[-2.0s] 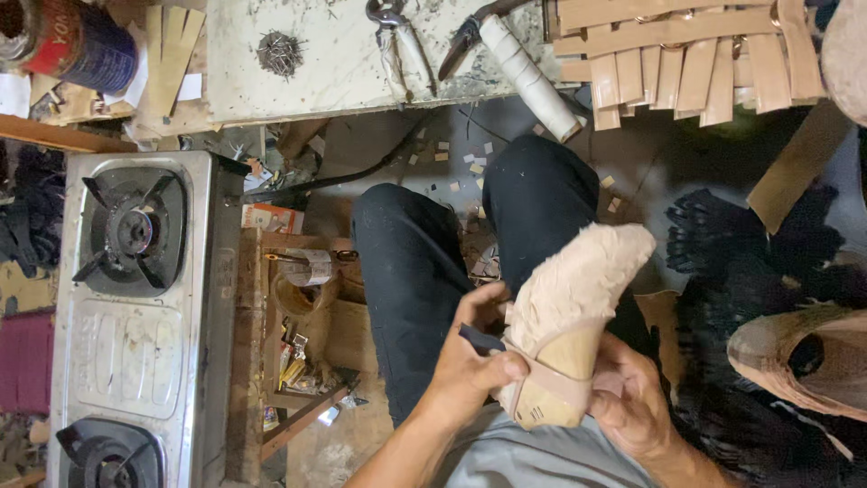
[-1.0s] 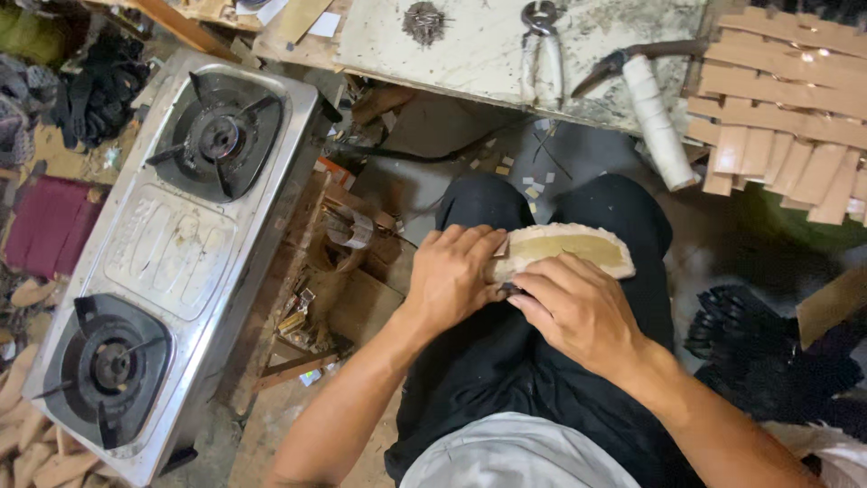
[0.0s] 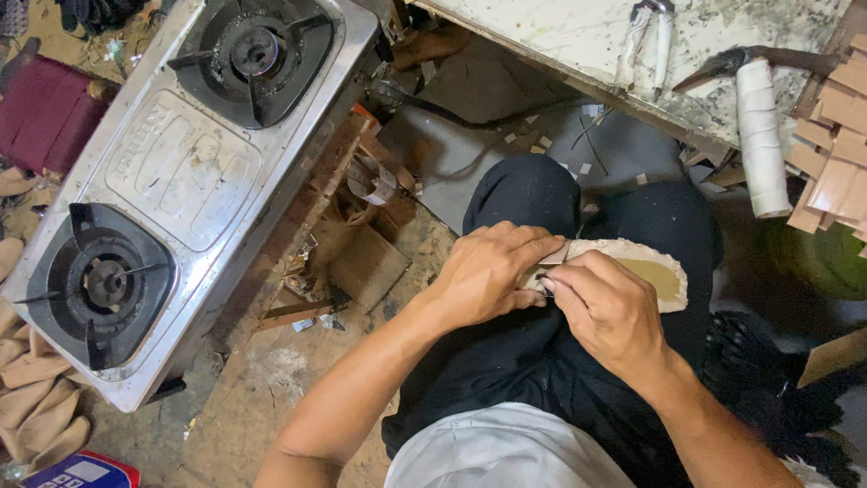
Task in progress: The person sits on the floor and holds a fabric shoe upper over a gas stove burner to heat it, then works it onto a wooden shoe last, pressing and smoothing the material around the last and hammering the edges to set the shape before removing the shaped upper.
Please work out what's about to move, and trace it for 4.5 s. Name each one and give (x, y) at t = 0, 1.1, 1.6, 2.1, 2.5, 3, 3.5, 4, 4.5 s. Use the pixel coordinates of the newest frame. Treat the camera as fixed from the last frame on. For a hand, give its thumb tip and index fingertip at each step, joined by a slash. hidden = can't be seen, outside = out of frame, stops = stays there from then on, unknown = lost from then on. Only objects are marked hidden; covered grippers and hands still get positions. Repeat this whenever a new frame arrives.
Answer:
beige strapped shoe on a last: (603, 275) (617, 286) (618, 295) (621, 270) (620, 267) (627, 269) (627, 265) (627, 262) (616, 247)
hammer with white wrapped handle: (759, 119) (759, 119) (759, 119) (768, 127) (779, 220) (717, 434) (614, 339) (634, 324) (663, 329)
left hand: (534, 307)/(559, 242) (554, 326)/(569, 273) (557, 335)/(571, 289) (584, 318)/(593, 269) (584, 309)/(593, 259) (588, 311)/(597, 265) (582, 305)/(594, 224) (588, 303)/(595, 226) outside
right hand: (550, 289)/(553, 278) (580, 295)/(577, 287) (574, 327)/(568, 307) (775, 193)/(824, 153) (779, 287)/(843, 247) (678, 426)/(668, 407) (612, 389)/(636, 348) (632, 368)/(647, 346) (663, 353)/(679, 341)

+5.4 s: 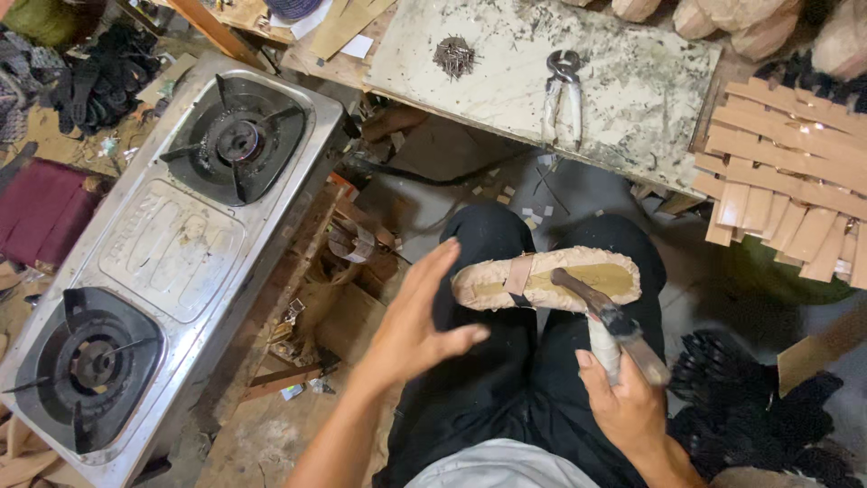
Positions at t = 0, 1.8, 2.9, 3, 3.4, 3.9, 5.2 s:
hammer with white wrapped handle: (606, 342) hidden hidden (650, 319) (640, 318) (655, 253) (605, 324)
tan cardboard strip: hidden outside (238, 114) (325, 161) (528, 349) (553, 274) (560, 267)
left hand: (484, 339)/(462, 250) (307, 5)/(304, 7) (206, 155)/(195, 153) (269, 202)/(262, 201) (457, 349)/(455, 345) (477, 267)/(486, 245) (495, 267)/(487, 249)

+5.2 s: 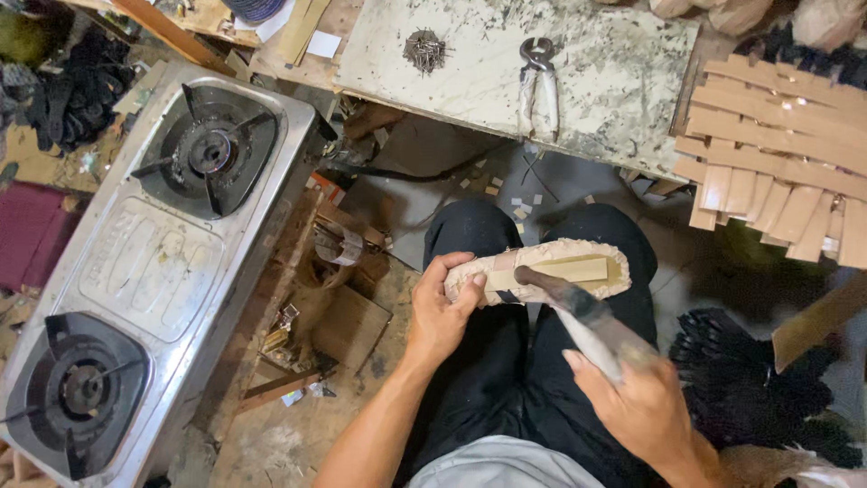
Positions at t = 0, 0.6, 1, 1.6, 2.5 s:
beige strapped shoe on a last: (535, 274) (534, 279) (534, 280) (539, 276) (550, 352)
hammer with white wrapped handle: (591, 336) (740, 389) (651, 327) (538, 329) (667, 233)
left hand: (478, 278)/(471, 259) (478, 283)/(473, 266) (478, 284)/(474, 267) (441, 272)/(466, 261) (485, 382)/(491, 327)
right hand: (580, 367)/(598, 337) (674, 374)/(706, 343) (634, 358)/(654, 338) (534, 365)/(540, 332) (660, 267)/(710, 209)

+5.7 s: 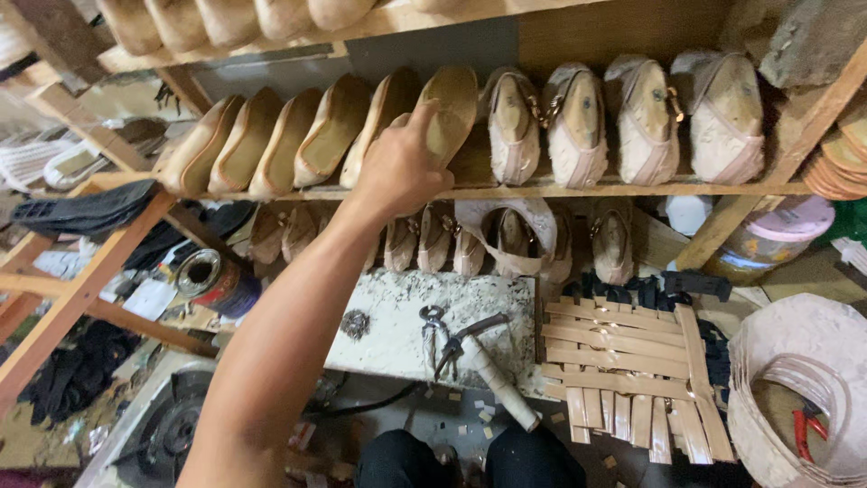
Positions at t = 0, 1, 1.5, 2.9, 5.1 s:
bare wooden shoe last: (444, 115) (435, 461) (210, 362) (137, 392) outside
left hand: (443, 182)/(430, 104) outside (188, 423)/(181, 413) (113, 426)/(102, 431) unknown
right hand: (525, 474)/(539, 439) (460, 453)/(462, 427) (492, 486)/(497, 459) outside unknown

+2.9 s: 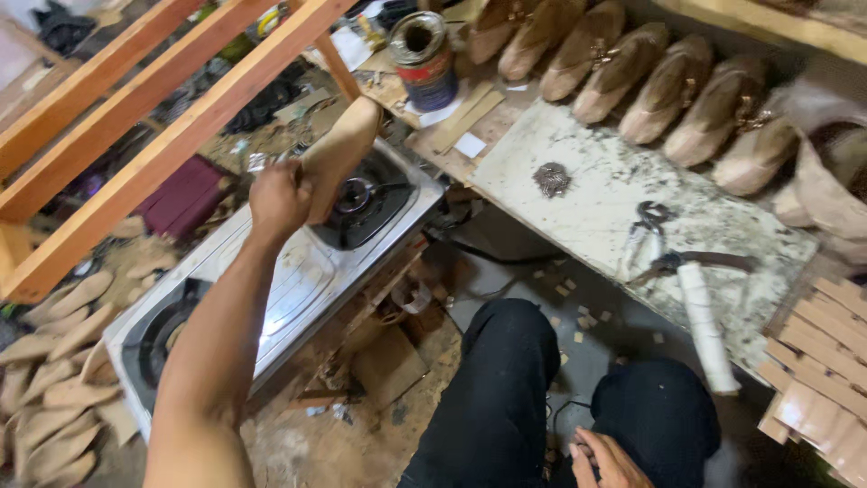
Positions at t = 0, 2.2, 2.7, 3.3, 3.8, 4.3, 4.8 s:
bare wooden shoe last: (337, 156) (580, 441) stops
beige fabric shoe upper: hidden hidden hidden outside outside outside (718, 153)

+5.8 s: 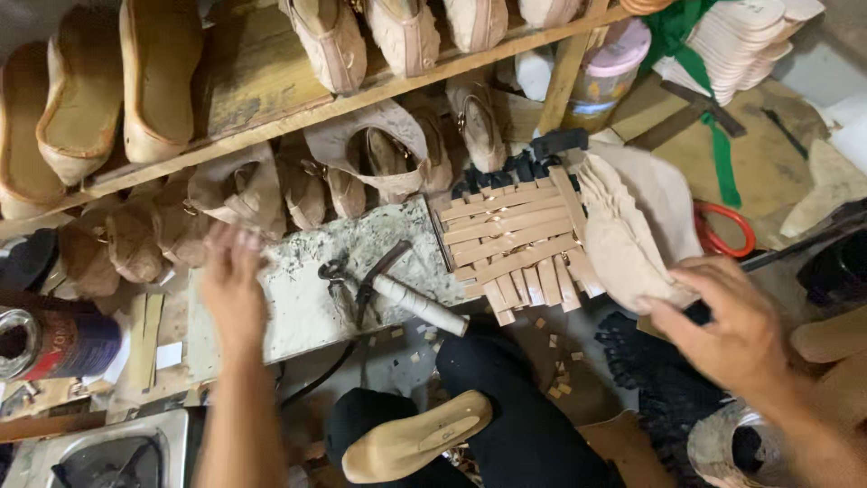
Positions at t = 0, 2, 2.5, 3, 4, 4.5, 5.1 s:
stack of beige fabric shoe uppers: (637, 230) hidden hidden hidden hidden (590, 261) (590, 261)
beige fabric shoe upper: hidden (218, 372) outside outside (354, 456) (409, 453) (413, 431)
left hand: (260, 237)/(238, 212) (244, 446)/(238, 434) (42, 487)/(43, 469) outside outside outside/(346, 460) (352, 459)/(358, 464)

